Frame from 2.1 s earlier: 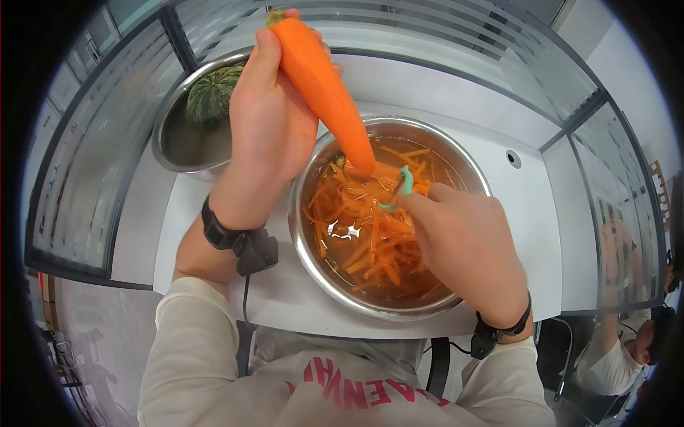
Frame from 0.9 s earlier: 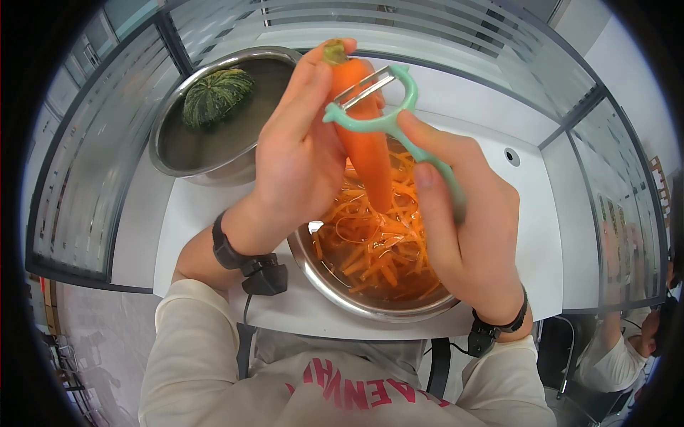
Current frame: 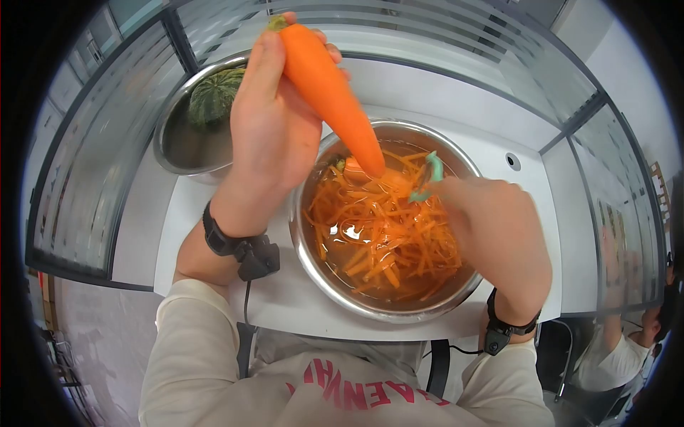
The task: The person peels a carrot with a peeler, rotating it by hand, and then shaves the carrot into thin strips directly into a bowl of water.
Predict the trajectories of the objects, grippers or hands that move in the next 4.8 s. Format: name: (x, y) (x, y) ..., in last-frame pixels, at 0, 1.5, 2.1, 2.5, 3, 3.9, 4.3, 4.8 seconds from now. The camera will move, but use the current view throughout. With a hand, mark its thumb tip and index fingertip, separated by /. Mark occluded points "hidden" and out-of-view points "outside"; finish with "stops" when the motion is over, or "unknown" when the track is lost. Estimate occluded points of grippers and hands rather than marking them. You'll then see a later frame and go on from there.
large orange carrot: (329, 92) (374, 129) (342, 107) (326, 100) (357, 112) (382, 135) (341, 104) (340, 97)
mint green Y-shaped peeler: (433, 184) (408, 145) (403, 169) (406, 211) (444, 158) (416, 137) (402, 172) (447, 171)
left hand: (266, 37)/(297, 21) (333, 59)/(372, 50) (282, 40)/(318, 24) (257, 32)/(295, 17) (304, 46)/(343, 37) (340, 67)/(381, 58) (275, 41)/(313, 27) (276, 32)/(309, 23)
right hand: (458, 205)/(446, 193) (440, 183)/(420, 151) (431, 203)/(411, 176) (433, 228)/(416, 213) (474, 192)/(461, 159) (448, 181)/(428, 147) (438, 203)/(418, 185) (469, 198)/(457, 176)

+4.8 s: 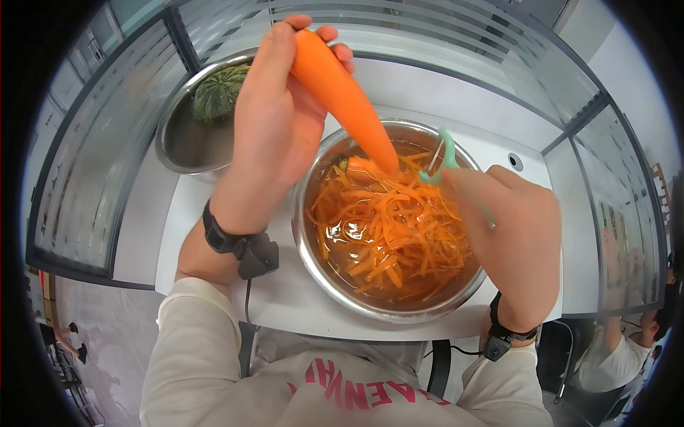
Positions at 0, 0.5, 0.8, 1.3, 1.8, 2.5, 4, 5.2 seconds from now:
large orange carrot: (342, 96) (386, 134) (388, 138) (364, 118) (340, 97) (384, 139) (357, 111) (387, 126)
mint green Y-shaped peeler: (449, 171) (430, 135) (419, 135) (406, 161) (425, 193) (414, 145) (456, 111) (436, 130)
left hand: (277, 31)/(311, 22) (342, 63)/(375, 62) (352, 70)/(382, 69) (307, 50)/(335, 45) (266, 35)/(293, 24) (339, 68)/(373, 70) (288, 39)/(311, 37) (339, 63)/(378, 47)
right hand: (471, 198)/(459, 176) (462, 178)/(446, 134) (450, 178)/(432, 139) (441, 202)/(416, 175) (451, 217)/(442, 201) (442, 185)/(424, 152) (442, 156)/(448, 128) (466, 181)/(458, 131)

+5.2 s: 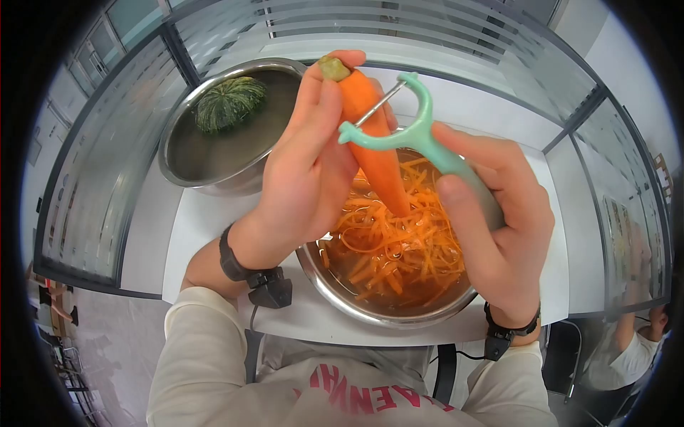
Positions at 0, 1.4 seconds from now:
large orange carrot: (372, 136) (311, 99)
mint green Y-shaped peeler: (420, 137) (405, 200)
left hand: (321, 78)/(360, 58) (233, 52)/(268, 28)
right hand: (453, 186)/(442, 136) (430, 217)/(415, 194)

